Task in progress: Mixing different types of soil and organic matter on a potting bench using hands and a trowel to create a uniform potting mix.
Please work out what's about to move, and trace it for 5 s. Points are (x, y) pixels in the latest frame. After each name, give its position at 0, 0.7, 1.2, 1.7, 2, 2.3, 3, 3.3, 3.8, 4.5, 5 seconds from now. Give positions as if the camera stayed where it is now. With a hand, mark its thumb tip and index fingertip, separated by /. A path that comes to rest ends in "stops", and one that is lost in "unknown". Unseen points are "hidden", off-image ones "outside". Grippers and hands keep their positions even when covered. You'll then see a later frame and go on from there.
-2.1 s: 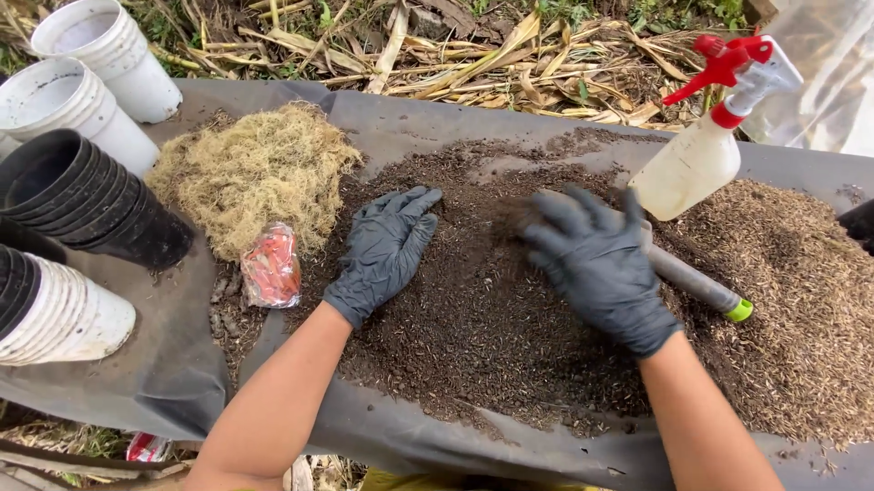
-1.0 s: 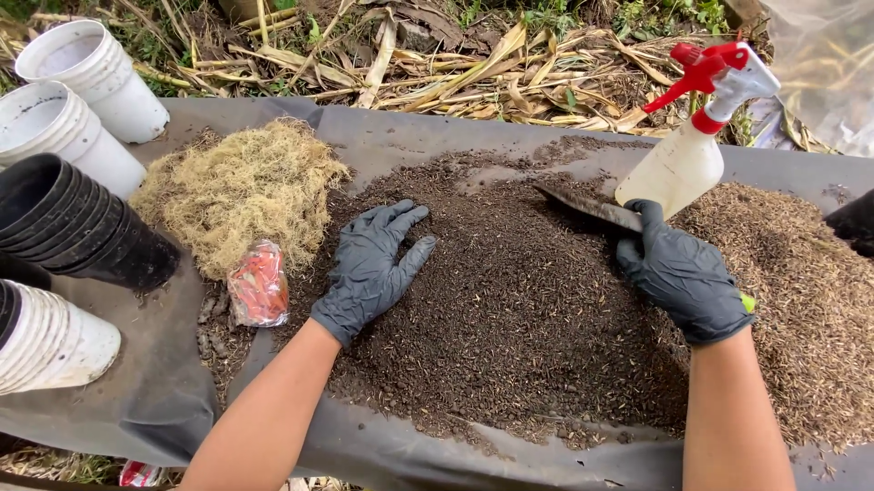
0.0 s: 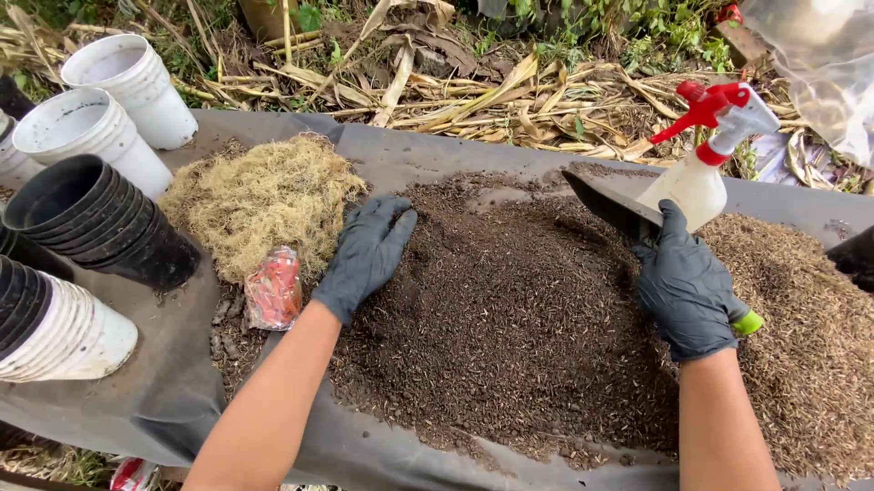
metal trowel with gray and green handle: (651, 229) (632, 243) (632, 243) (625, 248) (623, 255) (623, 255) (623, 255) (626, 250) (648, 234) (619, 244) (622, 238)
pile of dark potting soil: (512, 316) (508, 324) (514, 323) (497, 321) (482, 332) (482, 327) (493, 320) (504, 315) stops
left hand: (414, 215)/(412, 198) (500, 220)/(502, 206) (448, 208)/(469, 188) (454, 269)/(447, 206) (454, 284)/(452, 223) (433, 274)/(455, 233) (436, 244)/(439, 222) (442, 246)/(442, 222) (444, 250)/(440, 223) (438, 242)/(436, 206) (440, 246)/(440, 212)
right hand: (638, 239)/(665, 206) (626, 260)/(642, 232) (630, 259)/(640, 234) (596, 247)/(606, 201) (457, 278)/(452, 231) (509, 256)/(483, 242) (545, 274)/(545, 247) (613, 266)/(631, 232) (656, 255)/(670, 247) (631, 267)/(644, 244) (632, 253)/(639, 236)

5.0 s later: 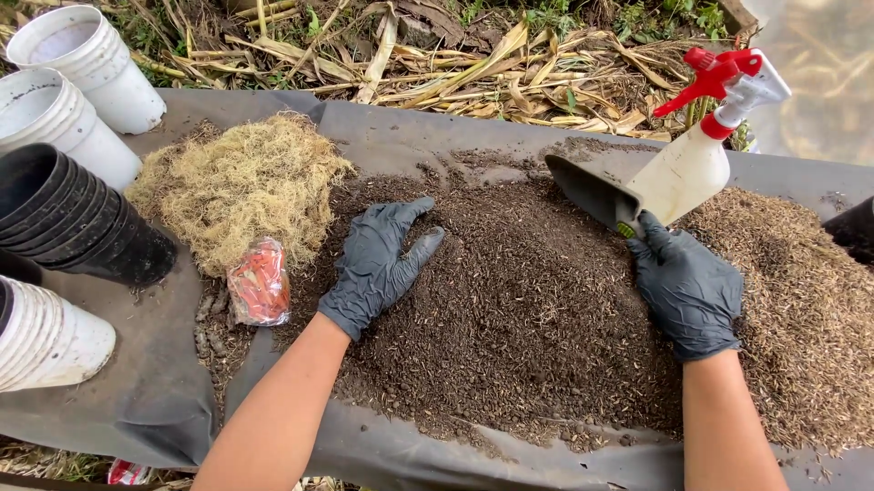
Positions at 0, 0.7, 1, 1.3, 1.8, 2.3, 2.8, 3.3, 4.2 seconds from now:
metal trowel with gray and green handle: (628, 224) (604, 241) (612, 240) (604, 237) (612, 237) stops
small tuft of pale moss fibers: hidden (548, 314) (548, 314) (548, 314) (521, 292) (489, 266) (474, 280) (477, 277) hidden
left hand: (436, 236)/(434, 199) (439, 235)/(438, 200) (438, 235)/(439, 200) (449, 244)/(449, 207) (566, 335)/(557, 304) (484, 250)/(487, 242) (455, 239)/(449, 215) (469, 287)/(461, 274) (139, 159)/(119, 161)
right hand: (634, 237)/(641, 218) (610, 259)/(617, 233) (614, 254)/(628, 230) (609, 254)/(618, 228) (612, 255)/(621, 226) (610, 254)/(623, 219) (608, 254)/(620, 223) stops

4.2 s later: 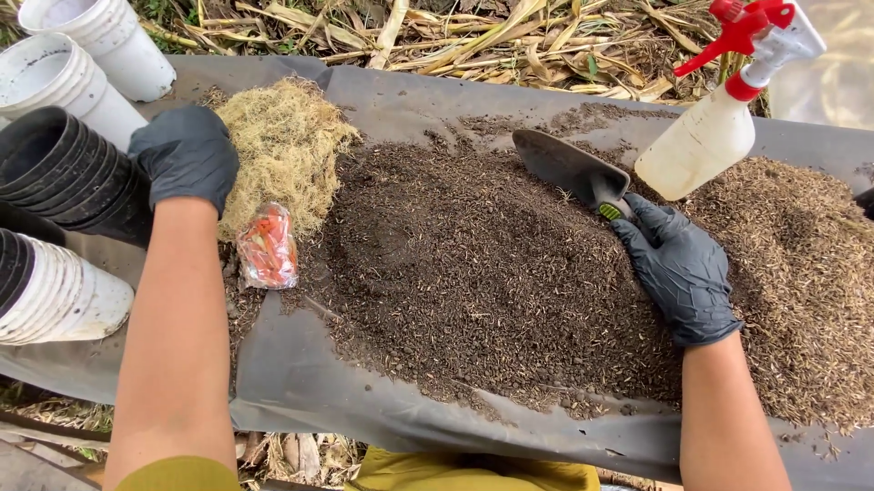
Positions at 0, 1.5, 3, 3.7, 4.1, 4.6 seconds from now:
left hand: (140, 122)/(121, 123) (478, 117)/(453, 134) (482, 218)/(482, 162) (437, 186)/(452, 169) (452, 211)/(452, 167) (451, 208)/(452, 166)

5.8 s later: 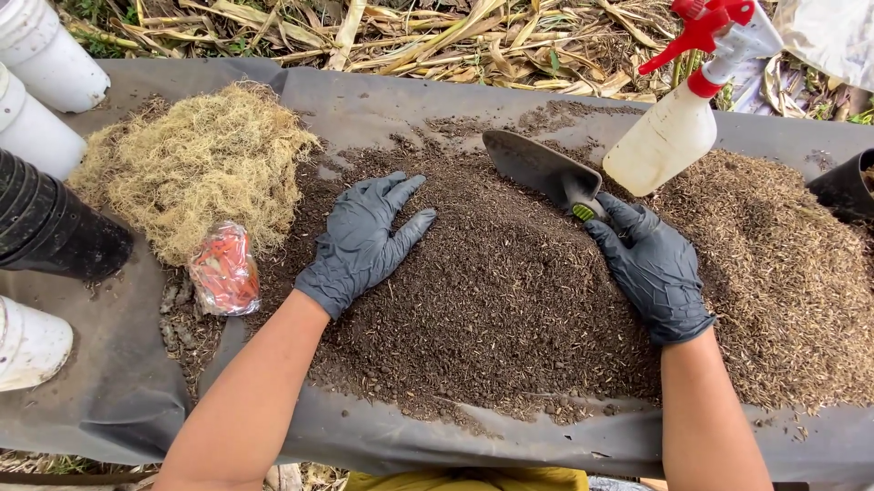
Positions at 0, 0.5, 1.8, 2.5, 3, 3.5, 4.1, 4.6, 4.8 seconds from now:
metal trowel with gray and green handle: (583, 202) (583, 202) (584, 202) (582, 202) (582, 203) (595, 219) (641, 243) (604, 170) (547, 131)
left hand: (422, 220)/(421, 170) (424, 217)/(425, 176) (461, 230)/(442, 155) (453, 232)/(423, 152) (430, 231)/(437, 194) (401, 195)/(408, 156) (396, 192)/(402, 159) (402, 192)/(403, 156) (423, 191)/(387, 154)
right hand: (590, 221)/(605, 187) (590, 221)/(606, 184) (592, 220)/(604, 192) (592, 224)/(604, 193) (591, 224)/(604, 194) (601, 235)/(611, 192) (673, 260)/(635, 233) (609, 179)/(597, 160) (559, 156)/(551, 131)

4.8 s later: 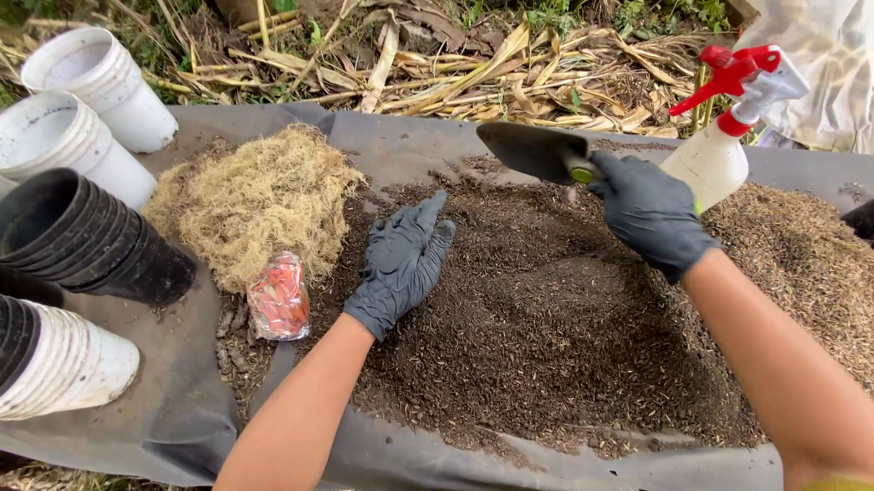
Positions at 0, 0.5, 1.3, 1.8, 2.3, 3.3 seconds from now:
metal trowel with gray and green handle: (583, 165) (543, 204) (654, 225) (659, 226) (624, 237) (659, 239)
left hand: (467, 222)/(431, 188) (455, 219)/(423, 168) (473, 257)/(471, 221) (462, 249)/(452, 221) (484, 261)/(477, 211) (467, 246)/(450, 208)
right hand: (595, 189)/(587, 165) (569, 221)/(549, 199) (680, 243)/(661, 215) (667, 236)/(674, 217) (629, 247)/(630, 230) (681, 222)/(683, 225)

